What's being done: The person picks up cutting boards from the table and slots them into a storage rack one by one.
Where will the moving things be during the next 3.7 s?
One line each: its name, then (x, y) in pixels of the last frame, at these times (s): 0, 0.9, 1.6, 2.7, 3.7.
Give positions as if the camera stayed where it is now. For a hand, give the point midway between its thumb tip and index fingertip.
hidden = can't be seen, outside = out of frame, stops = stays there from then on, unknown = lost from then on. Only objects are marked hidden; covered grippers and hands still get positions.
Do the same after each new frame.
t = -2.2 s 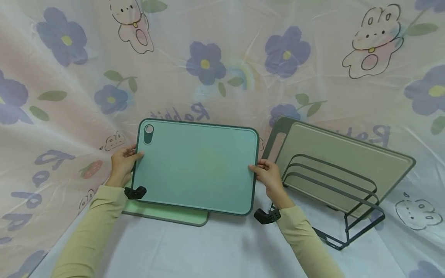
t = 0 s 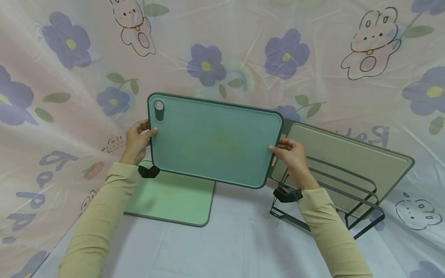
teal cutting board with dark rim: (214, 141) (227, 139) (235, 137) (247, 137) (268, 143)
left hand: (155, 124) (171, 121) (178, 121) (190, 121) (210, 123)
right hand: (276, 145) (288, 146) (295, 145) (308, 147) (333, 152)

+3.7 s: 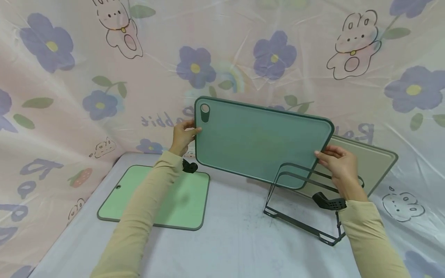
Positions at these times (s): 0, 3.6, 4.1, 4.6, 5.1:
teal cutting board with dark rim: (259, 143) (322, 168) stops
left hand: (201, 125) (259, 141) stops

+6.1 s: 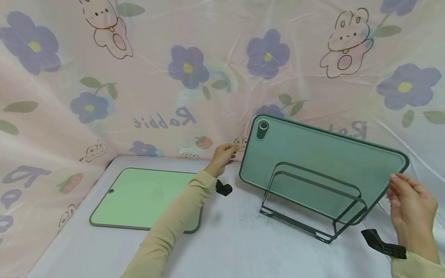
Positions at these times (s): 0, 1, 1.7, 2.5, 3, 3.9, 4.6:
left hand: (241, 148) (212, 147) (182, 147) (146, 149) (130, 160) (114, 176) (108, 188)
right hand: (399, 175) (326, 163) (277, 163) (244, 171) (233, 175) (219, 188) (205, 195)

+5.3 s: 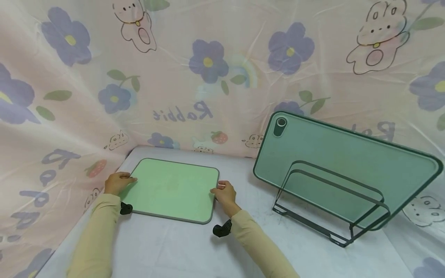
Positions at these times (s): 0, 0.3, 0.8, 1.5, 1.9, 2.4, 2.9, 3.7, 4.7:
light green cutting board with gray rim: (171, 190) (171, 190) (172, 190) (174, 190) (174, 189) (177, 189) (182, 185) (191, 173) (200, 162)
left hand: (132, 178) (132, 179) (131, 180) (132, 178) (135, 178) (137, 178) (141, 171) (148, 158) (153, 149)
right hand: (216, 188) (216, 187) (217, 186) (218, 186) (221, 186) (225, 185) (229, 179) (241, 167) (252, 159)

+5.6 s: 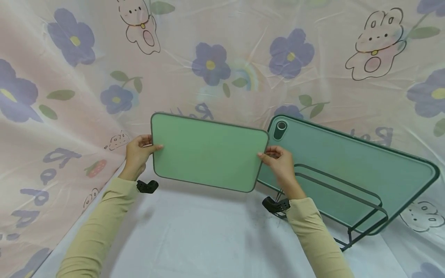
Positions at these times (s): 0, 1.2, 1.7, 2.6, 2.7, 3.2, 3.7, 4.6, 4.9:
light green cutting board with gray rim: (209, 151) (230, 145) (239, 148) (255, 154) (258, 155) (269, 158) (280, 162) (304, 170) (312, 173)
left hand: (159, 142) (179, 134) (187, 134) (204, 139) (206, 140) (215, 143) (225, 145) (245, 150) (252, 152)
right hand: (264, 153) (287, 148) (297, 151) (315, 160) (318, 162) (332, 166) (346, 173) (375, 185) (384, 189)

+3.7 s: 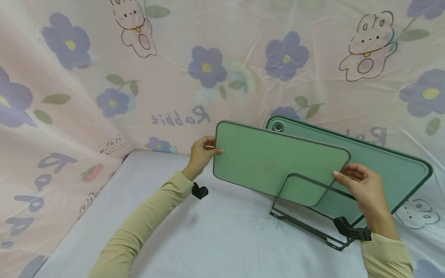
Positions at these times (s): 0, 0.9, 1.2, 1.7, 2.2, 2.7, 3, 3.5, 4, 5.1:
light green cutting board with gray rim: (277, 162) (300, 170) (309, 173) (319, 178) (327, 182) (333, 188) stops
left hand: (222, 147) (242, 152) (249, 153) (259, 157) (267, 158) (273, 160) (275, 162) (275, 161) (275, 162) (270, 164)
right hand: (341, 172) (370, 183) (379, 187) (393, 195) (404, 202) (413, 209) (416, 212) (414, 211) (412, 209) (416, 208)

